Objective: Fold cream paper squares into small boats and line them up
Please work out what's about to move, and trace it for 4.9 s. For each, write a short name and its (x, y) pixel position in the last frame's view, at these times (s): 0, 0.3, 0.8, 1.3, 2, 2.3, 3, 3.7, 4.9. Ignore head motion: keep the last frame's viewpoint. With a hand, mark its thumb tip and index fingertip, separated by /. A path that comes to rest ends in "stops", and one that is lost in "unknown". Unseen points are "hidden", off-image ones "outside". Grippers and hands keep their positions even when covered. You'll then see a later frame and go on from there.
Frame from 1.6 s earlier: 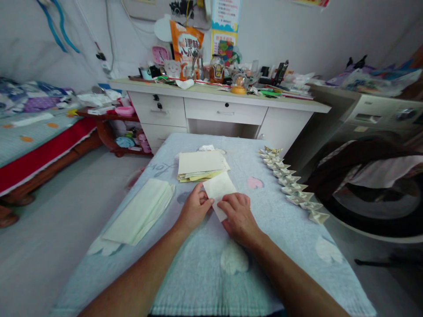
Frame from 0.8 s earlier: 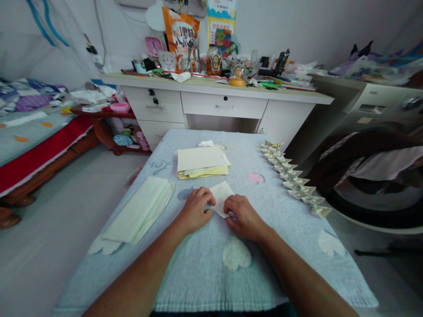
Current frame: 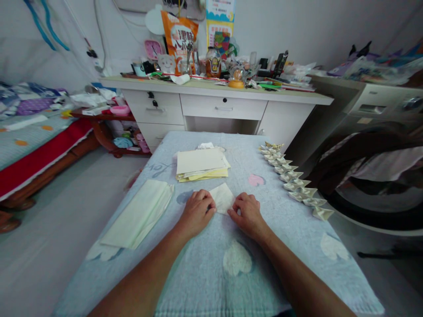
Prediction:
left hand: (213, 209)/(214, 210) (215, 208)/(215, 209) (215, 207)/(214, 208) (211, 205)/(214, 208) (214, 208)/(213, 208) (213, 208)/(212, 194) (214, 207)/(211, 181) (214, 208)/(219, 207) (211, 209)/(220, 207)
right hand: (230, 210)/(233, 215) (230, 207)/(234, 213) (230, 207)/(234, 212) (230, 207)/(235, 213) (230, 207)/(235, 213) (231, 206)/(236, 197) (232, 206)/(234, 190) (231, 205)/(235, 189) (237, 214)/(239, 192)

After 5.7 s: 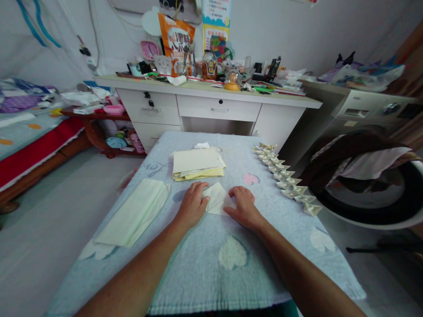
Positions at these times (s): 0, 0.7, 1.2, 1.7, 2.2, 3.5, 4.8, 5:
cream paper sheet: (216, 198) (216, 189) (222, 193) (224, 196) (221, 200) stops
left hand: (206, 197)/(210, 186) (205, 193)/(197, 177) (217, 217)/(218, 190) (212, 213)/(222, 210) (219, 221)/(225, 220) (216, 205)/(211, 210) stops
right hand: (227, 208)/(229, 197) (231, 193)/(239, 179) (232, 195)/(240, 179) (231, 197)/(237, 180) (230, 206)/(227, 203) (225, 210)/(223, 205) (222, 204)/(222, 203) (222, 204)/(222, 204)

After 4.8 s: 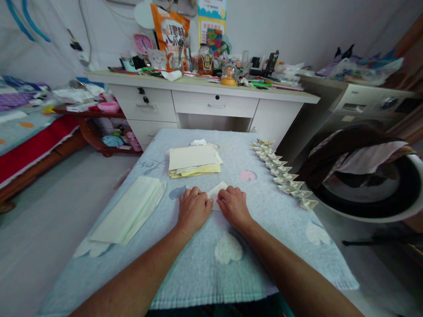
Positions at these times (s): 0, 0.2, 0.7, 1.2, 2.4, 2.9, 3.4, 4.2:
left hand: (210, 200)/(206, 205) (211, 200)/(206, 205) (211, 201)/(210, 201) (205, 205)/(205, 204) (204, 206)/(202, 205) (201, 205)/(203, 203) (214, 205)/(211, 188) (214, 202)/(212, 185)
right hand: (218, 200)/(219, 200) (219, 200)/(219, 200) (219, 200)/(219, 199) (219, 201)/(219, 200) (225, 209)/(216, 194) (236, 203)/(226, 190) (225, 202)/(228, 189) (225, 202)/(225, 187)

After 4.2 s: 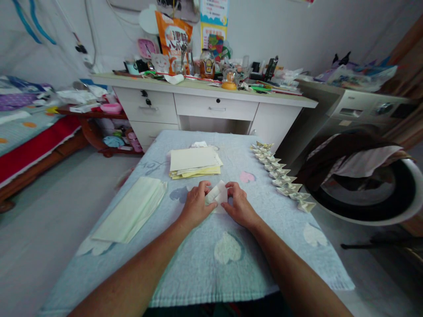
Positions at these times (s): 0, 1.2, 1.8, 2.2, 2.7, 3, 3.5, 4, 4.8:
cream paper sheet: (218, 196) (212, 197) (214, 201) (219, 205) (219, 210) (216, 208) stops
left hand: (214, 203)/(212, 186) (217, 198)/(217, 193) (219, 200)/(219, 192) (216, 200)/(212, 191) (210, 203)/(215, 199) (204, 204)/(214, 200) (210, 209)/(217, 207) (210, 210)/(217, 206) (215, 219)/(217, 210)
right hand: (224, 204)/(225, 188) (220, 201)/(224, 200) (225, 193)/(228, 199) (226, 192)/(229, 199) (223, 198)/(227, 194) (224, 204)/(220, 201) (218, 218)/(214, 207) (222, 224)/(217, 207) (226, 208)/(222, 211)

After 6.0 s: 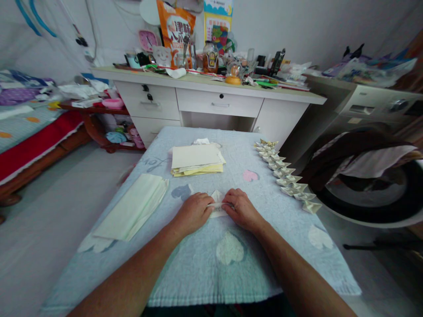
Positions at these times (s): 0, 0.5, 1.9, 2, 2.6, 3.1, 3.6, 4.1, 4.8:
left hand: (214, 208)/(215, 210) (212, 205)/(209, 207) (209, 208)/(222, 208) (209, 208)/(222, 208) (211, 207)/(219, 207) (201, 206)/(201, 206) (208, 208)/(201, 204) (205, 207)/(202, 203) (205, 207)/(206, 201)
right hand: (224, 206)/(223, 208) (224, 202)/(227, 203) (232, 199)/(236, 201) (234, 198)/(238, 199) (221, 203)/(221, 204) (212, 205)/(222, 203) (213, 206)/(221, 203) (231, 204)/(238, 191) (236, 200)/(228, 198)

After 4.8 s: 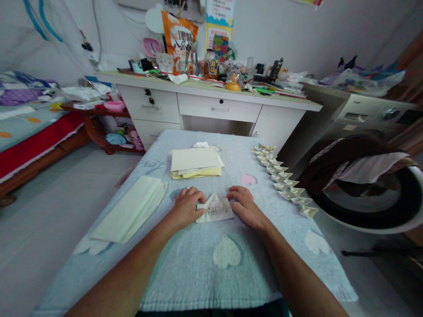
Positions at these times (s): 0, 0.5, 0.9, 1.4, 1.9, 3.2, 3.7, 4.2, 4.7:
cream paper sheet: (215, 209) (216, 207) (221, 195) (230, 193) (222, 195) (214, 203) stops
left hand: (203, 210)/(204, 204) (206, 209)/(210, 194) (217, 202)/(215, 198) (220, 214)/(221, 208) (217, 210)/(217, 186) (204, 215)/(200, 217) (207, 208)/(201, 215) (206, 207)/(200, 213) (205, 208)/(199, 212)
right hand: (233, 204)/(226, 201) (226, 205)/(225, 205) (224, 202)/(223, 191) (228, 196)/(227, 190) (231, 201)/(227, 199) (231, 204)/(231, 207) (229, 202)/(231, 205) stops

